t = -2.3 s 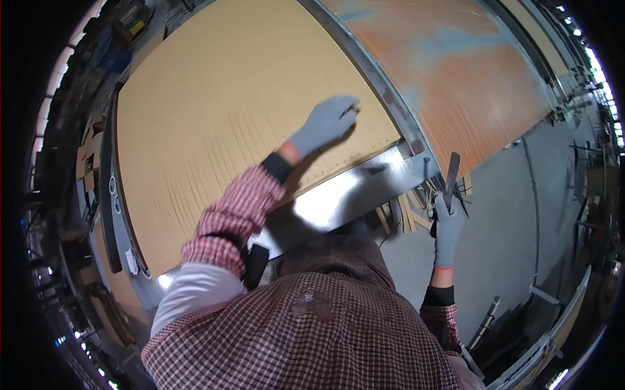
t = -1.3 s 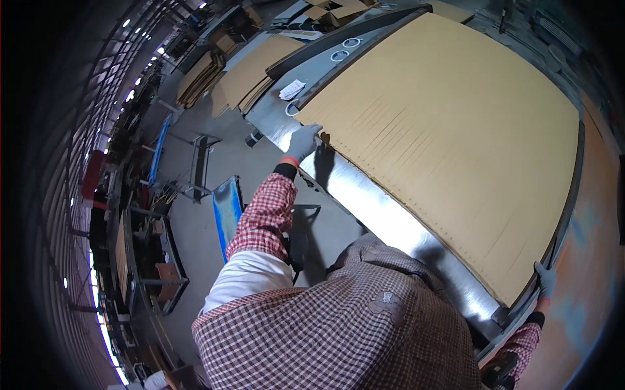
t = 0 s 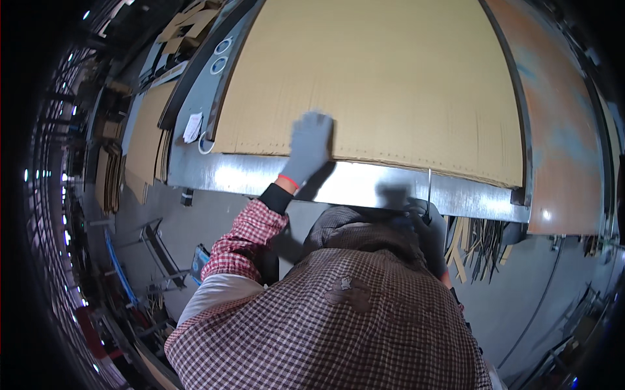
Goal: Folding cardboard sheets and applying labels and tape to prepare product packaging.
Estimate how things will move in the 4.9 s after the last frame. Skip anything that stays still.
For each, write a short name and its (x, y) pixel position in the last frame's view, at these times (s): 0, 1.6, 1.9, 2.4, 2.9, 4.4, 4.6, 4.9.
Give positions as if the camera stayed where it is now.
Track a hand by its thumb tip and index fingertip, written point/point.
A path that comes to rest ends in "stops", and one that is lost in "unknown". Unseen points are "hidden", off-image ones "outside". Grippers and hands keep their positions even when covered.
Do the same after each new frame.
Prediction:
black-handled knife: (429, 198) (476, 150) (286, 108) hidden hidden (197, 67) stops
stack of slit cardboard sheets: (371, 78) (379, 59) (379, 59) (377, 60) (382, 57) outside stops
square steel bar: (229, 68) (229, 68) (229, 68) (229, 68) (258, 11) (208, 12) (206, 8) (214, 12)
square steel bar: (518, 97) (518, 97) (516, 78) (511, 81) (508, 72) hidden hidden hidden
steel sliding table: (352, 183) (352, 183) (361, 185) (358, 200) (444, 218) (258, 44) stops
left hand: (324, 144)/(326, 118) (491, 156)/(486, 152) (299, 105)/(299, 105) (212, 116)/(205, 115) (222, 93)/(216, 98) (185, 202)/(182, 203) (180, 215)/(178, 217) (172, 264)/(171, 268)
right hand: (414, 212)/(413, 203) (494, 166)/(498, 157) (510, 126)/(521, 120) (522, 173)/(526, 174) (512, 114)/(519, 127) (220, 86)/(223, 82) (216, 63)/(221, 56) (219, 56)/(232, 46)

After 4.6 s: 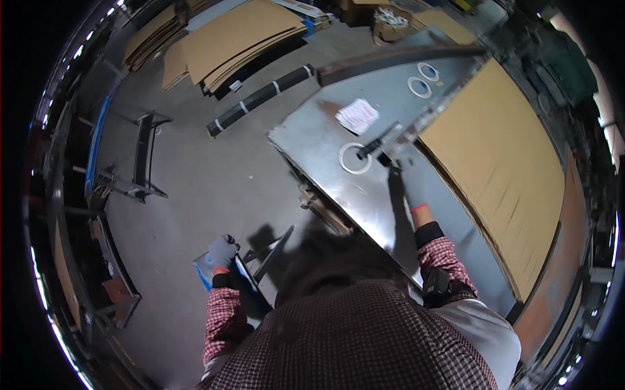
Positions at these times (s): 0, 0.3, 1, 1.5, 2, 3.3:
long rusty metal bar: (400, 58) (400, 58) (400, 58) (400, 58) (444, 49) (528, 72)
square steel bar: (444, 100) (435, 96) (450, 104) (461, 113) stops
left hand: (236, 245)/(231, 242) (187, 258)/(181, 257) (215, 106)/(216, 110) (348, 36)/(345, 39) (433, 24)/(437, 27) (566, 107)/(565, 117)
right hand: (395, 166)/(401, 159) (395, 146)/(410, 145) (398, 158)/(429, 165) (424, 109)/(434, 120) (453, 51)/(455, 56) (437, 8)/(438, 5)

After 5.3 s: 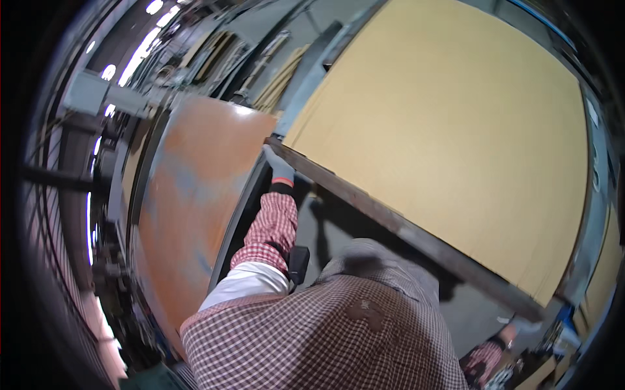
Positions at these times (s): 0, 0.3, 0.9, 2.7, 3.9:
stack of slit cardboard sheets: (454, 136) (477, 139) (487, 139) (491, 109) (486, 123)
long rusty metal bar: (410, 234) (433, 241) (444, 236) (450, 217) (460, 204)
left hand: (260, 149)/(268, 142) (256, 143)/(263, 138) (261, 142)/(272, 136) (264, 127)/(270, 121) (273, 117)/(272, 118)
right hand: (537, 316)/(538, 306) (543, 297)/(544, 291) (551, 300)/(552, 287) (564, 288)/(562, 280) (574, 275)/(571, 268)

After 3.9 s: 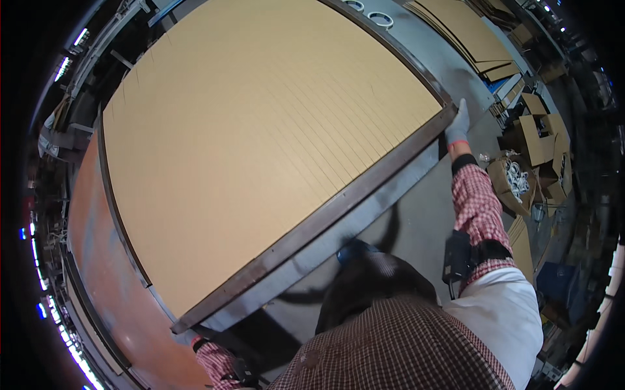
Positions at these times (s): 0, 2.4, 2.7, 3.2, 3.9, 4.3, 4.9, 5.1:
stack of slit cardboard sheets: (254, 136) (211, 96) stops
long rusty metal bar: (317, 224) (432, 280) (466, 166) (407, 60) outside stops
square steel bar: (400, 49) (400, 49) (400, 49) (400, 49) (302, 23) (266, 31) outside outside
left hand: (176, 325)/(177, 324) outside (414, 337)/(407, 329) (511, 172)/(503, 169) outside (272, 9)/(265, 17) outside outside
right hand: (464, 100)/(454, 98) (453, 76)/(442, 76) (418, 55)/(419, 50) (389, 39)/(391, 36) outside outside outside outside

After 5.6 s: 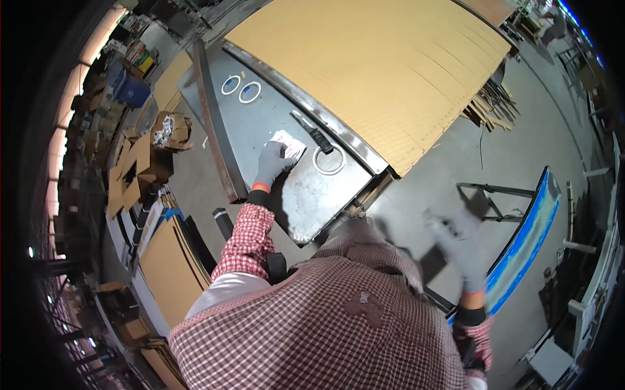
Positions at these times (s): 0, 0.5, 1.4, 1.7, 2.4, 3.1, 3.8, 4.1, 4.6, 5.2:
bunch of red-printed white labels: (288, 147) (282, 144) (319, 135) (384, 125) (385, 136) (358, 155) (346, 163) (375, 129) (379, 124) (414, 103)
left hand: (293, 159)/(285, 151) (282, 150)/(276, 157) (314, 170)/(310, 159) (383, 157)/(390, 143) (391, 143)/(392, 138) (368, 167)/(359, 161) (345, 171)/(345, 171) (379, 145)/(373, 144) (389, 138)/(379, 134) (420, 117)/(414, 116)

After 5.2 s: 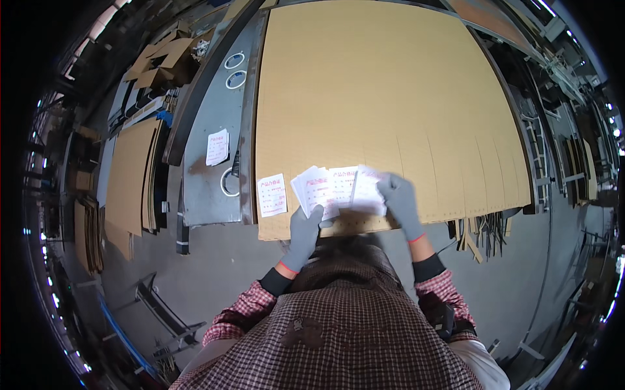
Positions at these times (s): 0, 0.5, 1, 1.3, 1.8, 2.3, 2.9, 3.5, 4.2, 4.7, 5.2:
square steel bar: (513, 112) (513, 112) (513, 112) (513, 112) (513, 112) (513, 112) (513, 112) (513, 112) (513, 112) (507, 91) (500, 71)
bunch of red-printed white labels: (315, 192) (352, 193) (373, 177) (409, 187) (423, 185) (426, 177) (456, 171) (469, 170) (461, 164) (314, 268) (236, 260)
red-printed white label: (369, 190) (388, 182) stops
left hand: (323, 206)/(325, 200) (350, 200)/(349, 195) (381, 189)/(377, 182) (413, 197)/(407, 192) (430, 196)/(422, 192) (433, 185)/(427, 182) (464, 183)/(458, 177) (474, 182)/(470, 175) (461, 170)/(460, 171) (321, 273)/(321, 264) (239, 265)/(236, 260)
right hand: (379, 187)/(377, 184) (375, 197)/(372, 196) (434, 170)/(437, 164) (428, 183)/(429, 190) (448, 177)/(445, 169) (470, 171)/(468, 160) (492, 168)/(495, 159) (506, 169)/(510, 166) (525, 159)/(525, 158) (520, 142)/(523, 142) (513, 115)/(516, 115)

